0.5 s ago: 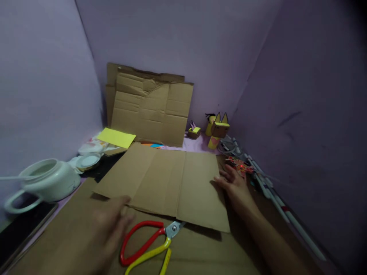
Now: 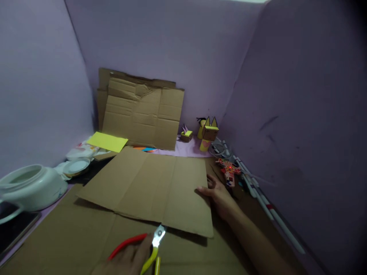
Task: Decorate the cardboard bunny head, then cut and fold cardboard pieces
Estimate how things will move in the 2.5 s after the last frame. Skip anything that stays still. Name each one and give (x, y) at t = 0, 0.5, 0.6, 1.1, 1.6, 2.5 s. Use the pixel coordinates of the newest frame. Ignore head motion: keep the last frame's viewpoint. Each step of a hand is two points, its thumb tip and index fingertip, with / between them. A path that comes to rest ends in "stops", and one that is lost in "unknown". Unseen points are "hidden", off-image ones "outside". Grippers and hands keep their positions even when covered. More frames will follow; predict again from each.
red and yellow scissors: (141, 235) (134, 223) (143, 201) (151, 201) (153, 201) (112, 185)
smooth three-panel cardboard sheet: (155, 187) (161, 190) (163, 192) (160, 190) (162, 191) (171, 198)
right hand: (197, 187)/(201, 172) (195, 192)/(195, 181) (194, 192)/(194, 181) (195, 191)/(194, 181) (195, 191)/(195, 180) (200, 189)/(201, 177)

